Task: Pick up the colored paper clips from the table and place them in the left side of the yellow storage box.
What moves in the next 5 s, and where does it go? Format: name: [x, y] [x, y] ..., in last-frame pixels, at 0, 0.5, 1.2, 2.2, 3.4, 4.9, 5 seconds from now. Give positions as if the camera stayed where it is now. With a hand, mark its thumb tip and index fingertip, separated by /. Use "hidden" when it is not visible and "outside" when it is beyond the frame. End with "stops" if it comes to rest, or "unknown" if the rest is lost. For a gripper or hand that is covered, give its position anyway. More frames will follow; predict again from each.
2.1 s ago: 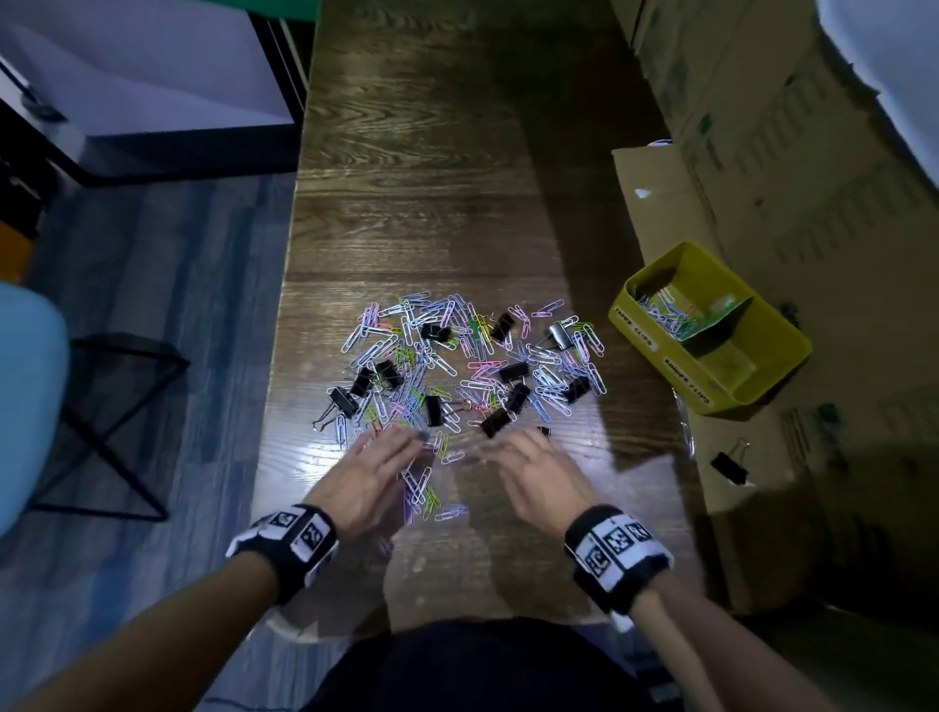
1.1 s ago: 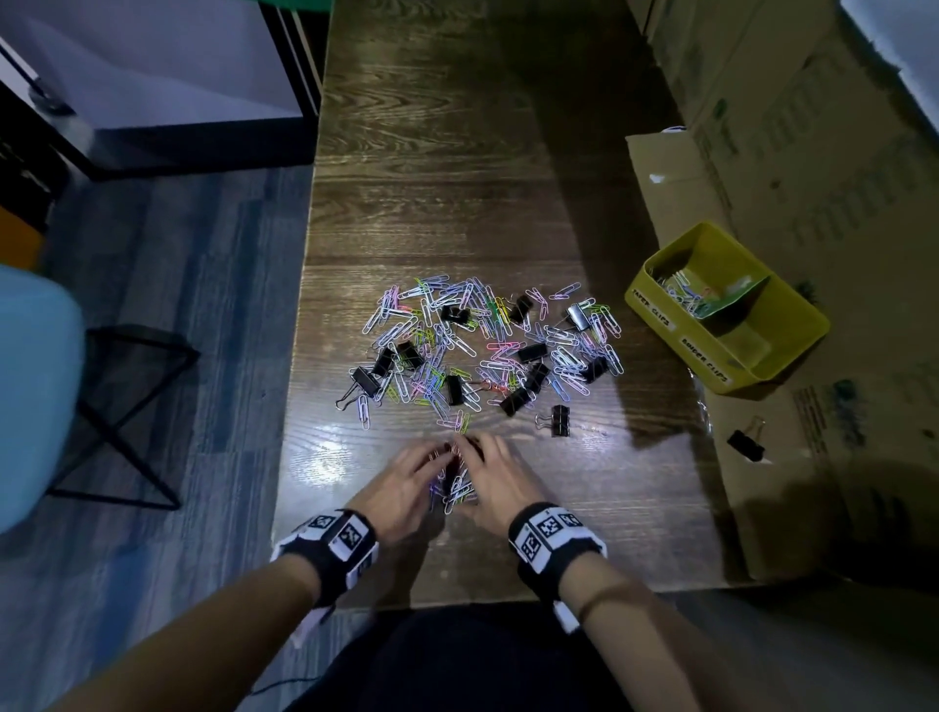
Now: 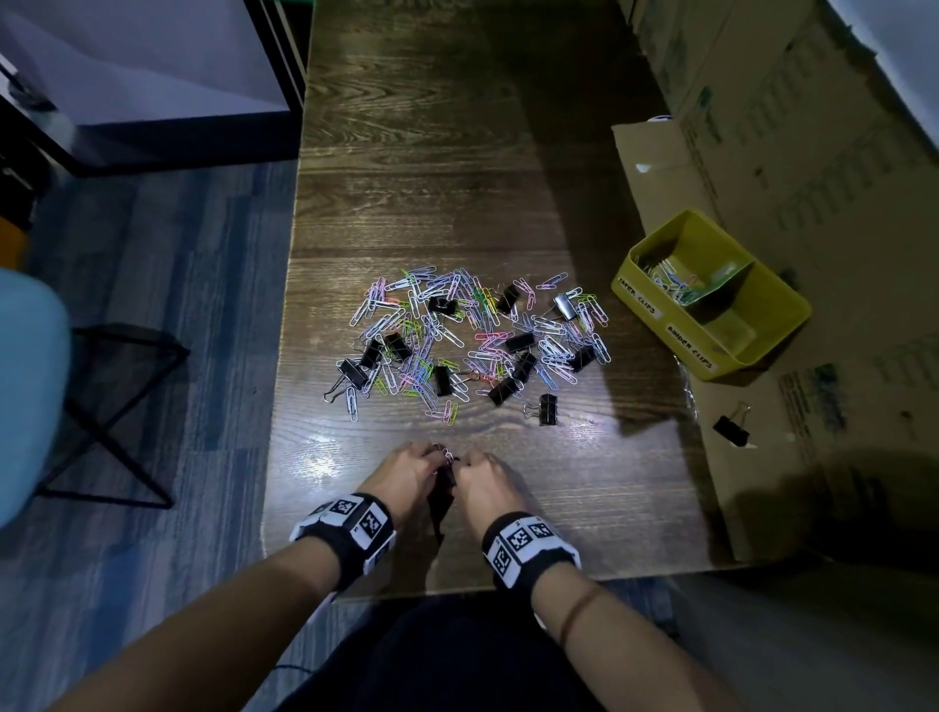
bunch of colored paper clips: [446, 461] [451, 466] [564, 386] [665, 267] hidden hidden hidden
bunch of colored paper clips: hidden hidden [442, 470] [442, 470] [448, 470] [397, 467] [397, 469]
left hand: [439, 471]/[447, 463] [432, 475]/[436, 469] [441, 399]/[445, 389] [620, 254]/[639, 252] [431, 488]/[423, 488] [397, 415]/[375, 444] [394, 423]/[370, 442]
right hand: [468, 478]/[463, 466] [465, 476]/[458, 466] [552, 395]/[566, 374] [659, 269]/[670, 246] [468, 472]/[466, 462] [413, 493]/[408, 475] [416, 492]/[413, 469]

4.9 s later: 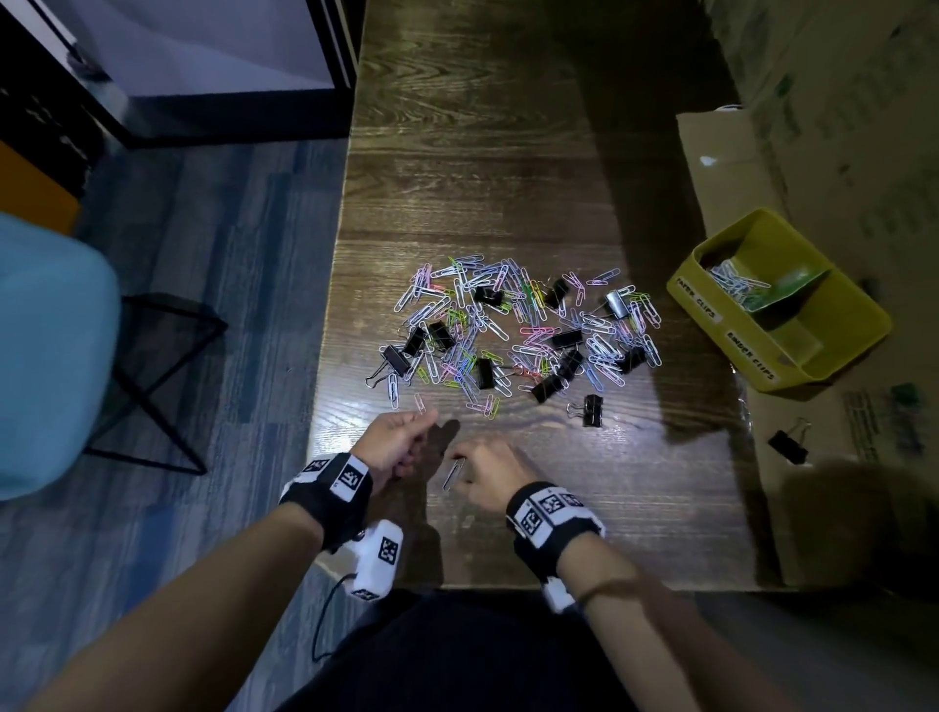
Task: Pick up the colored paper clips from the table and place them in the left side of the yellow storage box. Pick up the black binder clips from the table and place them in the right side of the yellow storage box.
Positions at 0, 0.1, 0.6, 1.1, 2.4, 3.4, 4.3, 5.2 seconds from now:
black binder clip: [395, 360] [395, 360] [395, 360] hidden [399, 358] [382, 262] [430, 306] [422, 273]
black binder clip: [414, 342] [414, 342] [414, 342] hidden [413, 338] [398, 241] [446, 234] [446, 234]
black binder clip: [484, 373] [484, 373] [484, 373] hidden [486, 380] [484, 291] [524, 291] [529, 291]
bunch of colored paper clips: [437, 458] [437, 459] [496, 396] [760, 256] hidden hidden hidden hidden
bunch of colored paper clips: hidden hidden hidden hidden hidden [423, 344] [457, 350] [462, 384]
left hand: [441, 405]/[418, 434] [438, 413]/[413, 432] [484, 391]/[501, 383] [742, 252]/[774, 242] [415, 378]/[406, 336] [397, 266]/[392, 251] [446, 362]/[448, 331] [463, 406]/[452, 364]
right hand: [452, 485]/[447, 467] [455, 485]/[451, 460] [527, 415]/[524, 427] [773, 233]/[757, 242] [493, 390]/[477, 358] [451, 328]/[425, 296] [519, 302]/[521, 267] [462, 409]/[470, 363]

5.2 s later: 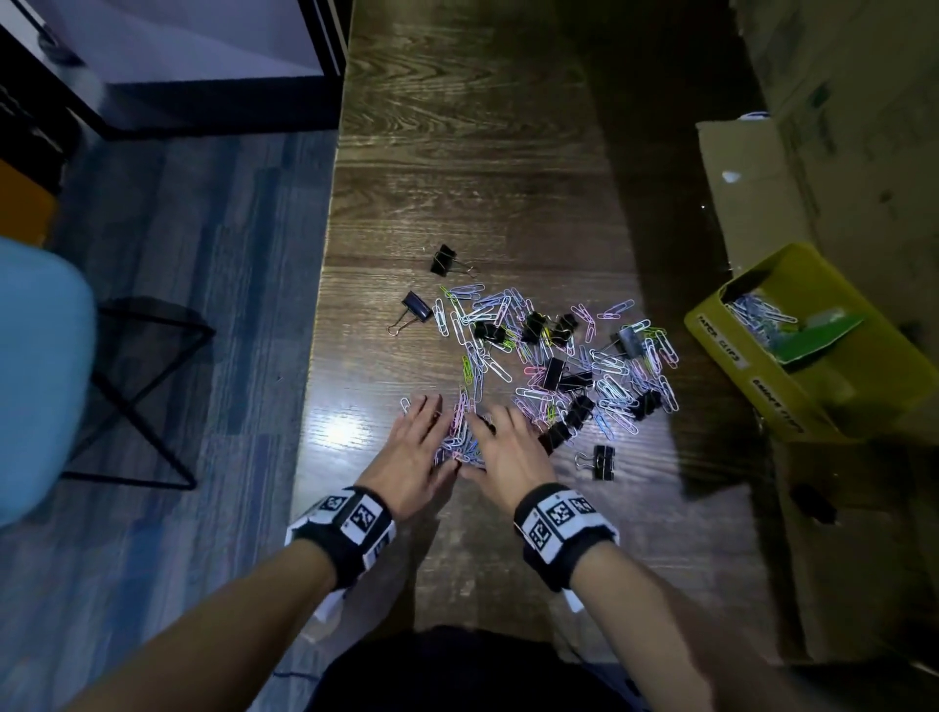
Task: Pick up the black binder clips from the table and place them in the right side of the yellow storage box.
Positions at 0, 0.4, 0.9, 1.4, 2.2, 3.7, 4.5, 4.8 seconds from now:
bunch of colored paper clips: [461, 437] [472, 449] [484, 450] [692, 333] [808, 293] hidden hidden hidden
left hand: [462, 461]/[449, 410] [460, 468]/[464, 455] [463, 440]/[464, 436] [660, 327]/[668, 320] [752, 286]/[773, 290] [480, 539]/[473, 530] [465, 479]/[471, 468] [479, 451]/[479, 442]
right hand: [461, 463]/[469, 409] [501, 463]/[484, 444] [536, 454]/[535, 420] [764, 410]/[801, 374] [790, 283]/[800, 265] [504, 513]/[501, 506] [528, 462]/[506, 443] [522, 463]/[508, 455]

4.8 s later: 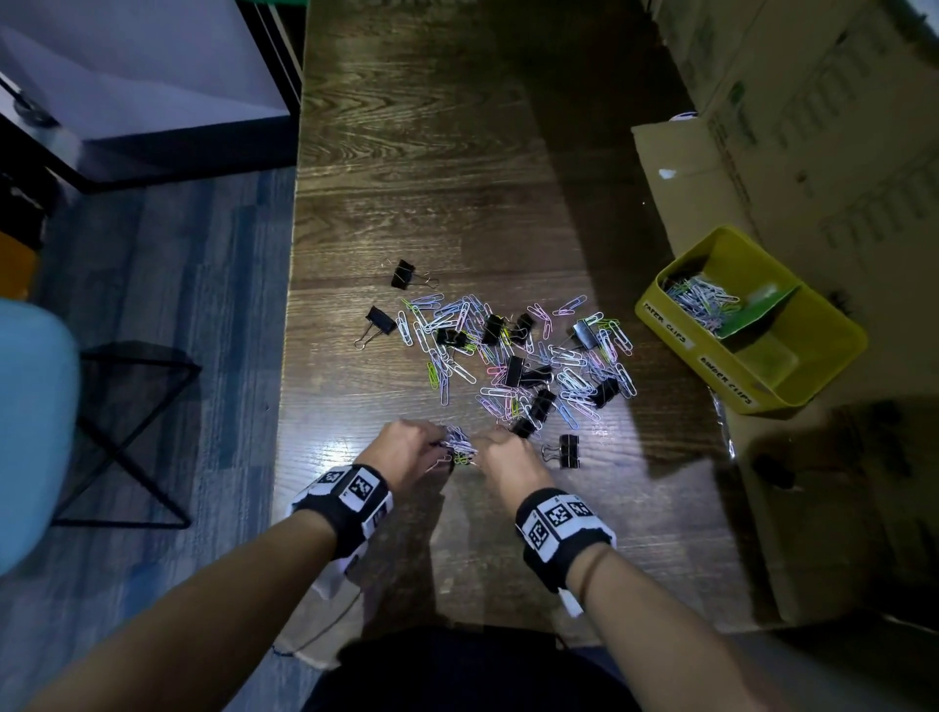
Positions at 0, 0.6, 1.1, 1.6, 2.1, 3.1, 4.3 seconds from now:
black binder clip: [522, 427] hidden hidden hidden [524, 428] [404, 382] [404, 382]
black binder clip: [568, 451] [568, 451] [568, 451] [568, 451] [576, 449] [624, 442] [624, 442]
bunch of colored paper clips: [458, 448] [510, 397] [776, 284] [724, 273] hidden hidden hidden
left hand: [447, 451]/[447, 443] [477, 398]/[484, 388] [729, 284]/[710, 281] [691, 282]/[698, 282] [529, 443]/[529, 418] [429, 477]/[432, 439] [468, 454]/[481, 446]
right hand: [490, 458]/[477, 453] [533, 423]/[536, 405] [792, 297]/[810, 272] [726, 278]/[724, 273] [582, 422]/[572, 392] [490, 477]/[499, 420] [511, 453]/[502, 445]

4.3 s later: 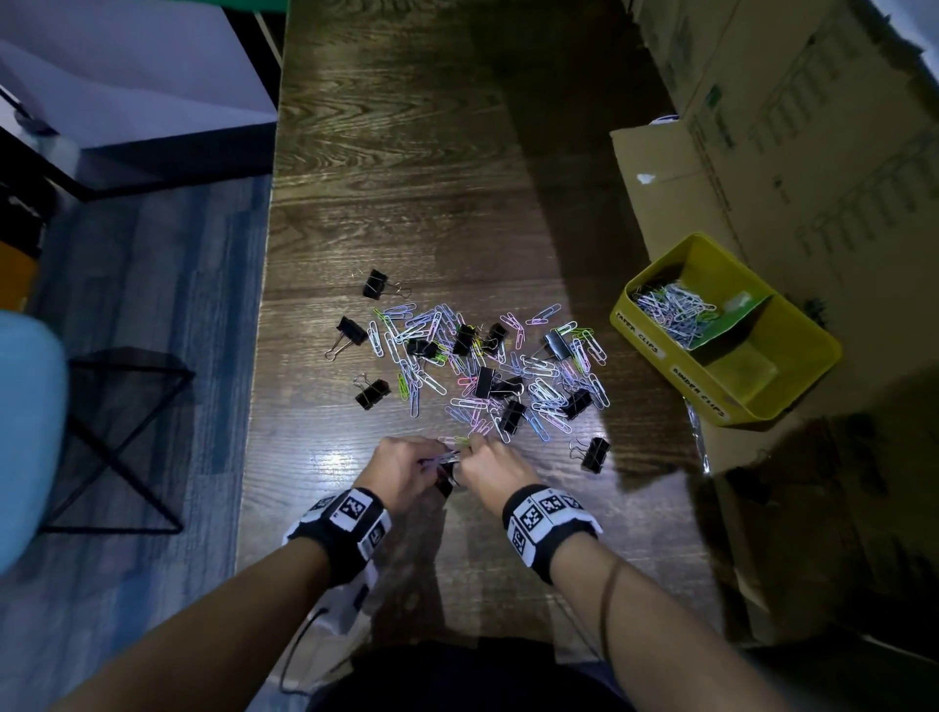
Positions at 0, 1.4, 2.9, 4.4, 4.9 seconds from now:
bunch of colored paper clips: [446, 460] [689, 291] hidden hidden hidden
bunch of colored paper clips: hidden hidden [451, 465] [664, 298] [699, 286]
left hand: [435, 467]/[449, 458] [634, 285]/[645, 283] [437, 486]/[452, 455] [641, 306]/[636, 309] [666, 286]/[676, 281]
right hand: [479, 466]/[472, 457] [697, 284]/[697, 282] [475, 496]/[460, 464] [674, 336]/[682, 319] [706, 292]/[703, 280]

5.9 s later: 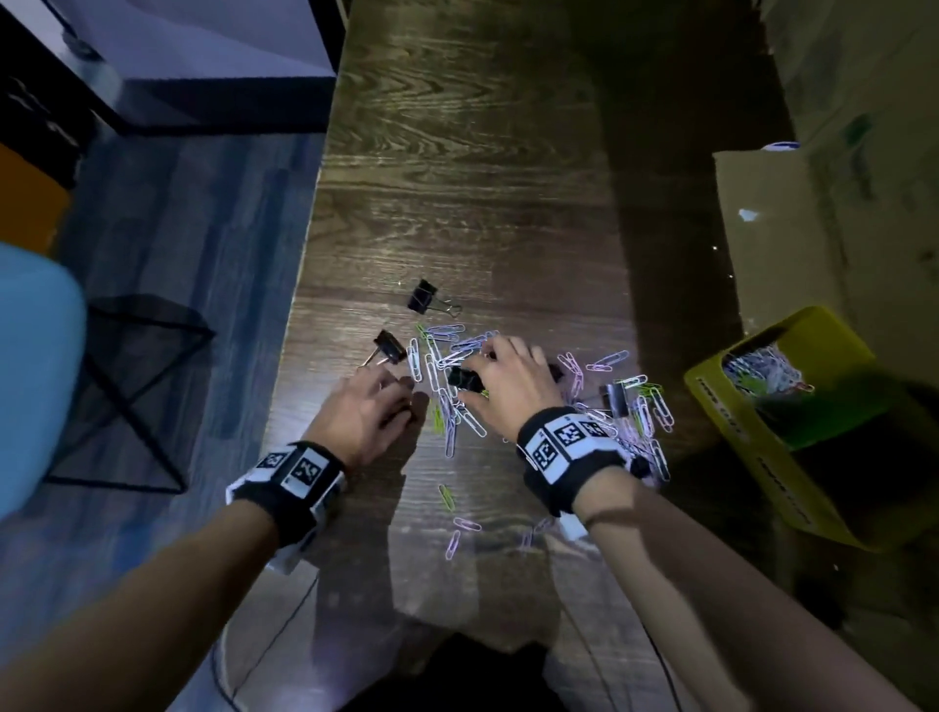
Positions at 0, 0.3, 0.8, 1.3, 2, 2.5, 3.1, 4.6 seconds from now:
black binder clip: [514, 378] [514, 378] [514, 378] [536, 377] [544, 358] [544, 358] [544, 358] hidden
black binder clip: [465, 379] [454, 364] [564, 303] stops
bunch of colored paper clips: [445, 374] [445, 374] [469, 384] [488, 405] [489, 484] [525, 525] [492, 568] [815, 483]
left hand: [409, 419]/[404, 404] [414, 376]/[427, 358] [456, 403]/[464, 371] [485, 402]/[500, 364] [480, 478]/[477, 431] [512, 512]/[513, 456] [488, 559]/[467, 495] [681, 433]/[687, 419]
right hand: [459, 391]/[464, 358] [468, 350]/[466, 345] [557, 308]/[577, 271] [524, 384]/[532, 360] [503, 520]/[494, 493] [512, 535]/[540, 479] [482, 558]/[501, 496] [757, 503]/[772, 469]

